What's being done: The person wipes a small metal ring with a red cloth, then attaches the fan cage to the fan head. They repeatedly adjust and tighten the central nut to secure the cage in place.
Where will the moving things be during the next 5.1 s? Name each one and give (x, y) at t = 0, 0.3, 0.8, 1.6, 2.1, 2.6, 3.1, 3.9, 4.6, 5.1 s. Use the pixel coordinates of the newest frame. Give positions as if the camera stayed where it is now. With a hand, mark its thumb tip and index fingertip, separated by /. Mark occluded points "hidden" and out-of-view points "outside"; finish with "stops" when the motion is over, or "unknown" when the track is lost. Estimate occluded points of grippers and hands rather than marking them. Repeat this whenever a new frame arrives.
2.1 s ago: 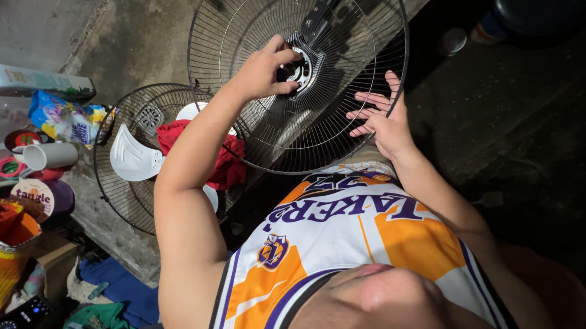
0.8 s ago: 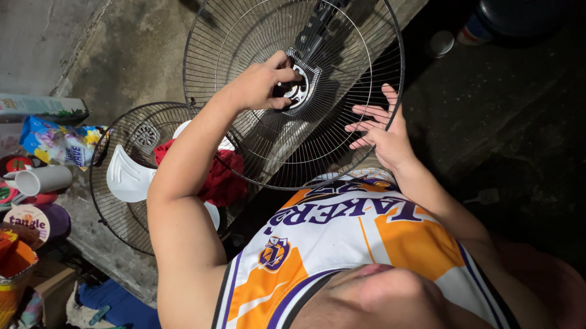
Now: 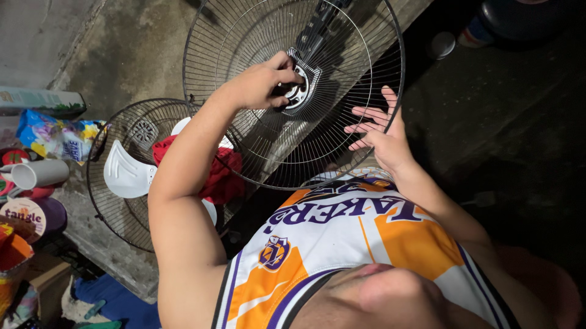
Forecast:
left hand: (284, 106)/(303, 82) (285, 104)/(290, 65) (303, 119)/(286, 97) (339, 133)/(319, 126) (234, 155)/(218, 159) (230, 151)/(227, 142) (233, 153)/(230, 144) (256, 163)/(237, 158) (285, 175)/(265, 180) (283, 175)/(269, 173)
right hand: (366, 135)/(384, 88) (382, 104)/(417, 70) (326, 96)/(293, 72) (285, 103)/(282, 86) (276, 97)/(282, 86) (274, 73)/(281, 69) (284, 65)/(292, 64) (308, 104)/(282, 82) (307, 74)/(291, 104) (310, 76)/(292, 110)

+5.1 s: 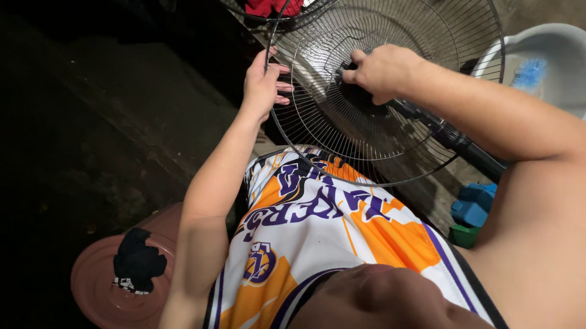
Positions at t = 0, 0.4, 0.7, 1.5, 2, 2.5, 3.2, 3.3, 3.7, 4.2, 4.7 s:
black wire rear fan cage: (383, 78) (381, 81) (383, 78) (382, 78) (381, 81) (389, 85) (377, 93) (378, 92) (380, 92) (378, 91) (380, 98)
black ring-shaped locking nut: (363, 78) (364, 78) (366, 74) (365, 75) (374, 78) (381, 81) (378, 84) stops
left hand: (275, 66)/(275, 48) (275, 67)/(277, 53) (275, 66)/(278, 54) (278, 70)/(281, 56) (347, 77)/(361, 35) (377, 99)/(382, 66) (374, 97)/(380, 72) (375, 96)/(381, 72) (375, 95)/(381, 71) (374, 96)/(380, 72) (358, 93)/(385, 72)
right hand: (380, 98)/(347, 78) (378, 99)/(347, 83) (377, 100)/(345, 84) (373, 101)/(342, 75) (370, 118)/(393, 87) (371, 158)/(408, 178) (350, 171)/(379, 179) (350, 171)/(380, 178) (352, 171)/(382, 177) (352, 171)/(382, 177) (359, 172)/(390, 197)

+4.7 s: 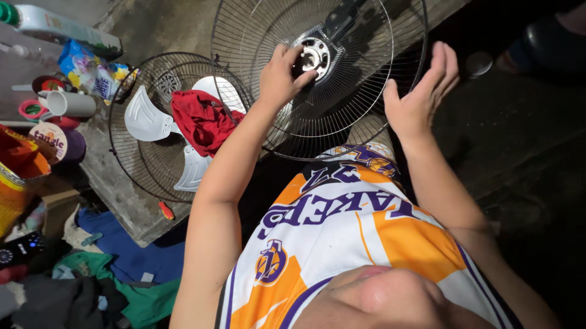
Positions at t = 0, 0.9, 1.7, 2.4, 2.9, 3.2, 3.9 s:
left hand: (315, 75)/(301, 49) (242, 106)/(205, 92) (257, 122)/(247, 107) (265, 129)/(251, 114) (270, 134)/(260, 124) (272, 135)/(263, 125) (243, 127)/(196, 123)
right hand: (393, 80)/(430, 47) (315, 83)/(314, 44) (299, 72)/(306, 52) (300, 73)/(306, 50) (301, 71)/(306, 48) (304, 73)/(311, 48) (311, 82)/(302, 52)

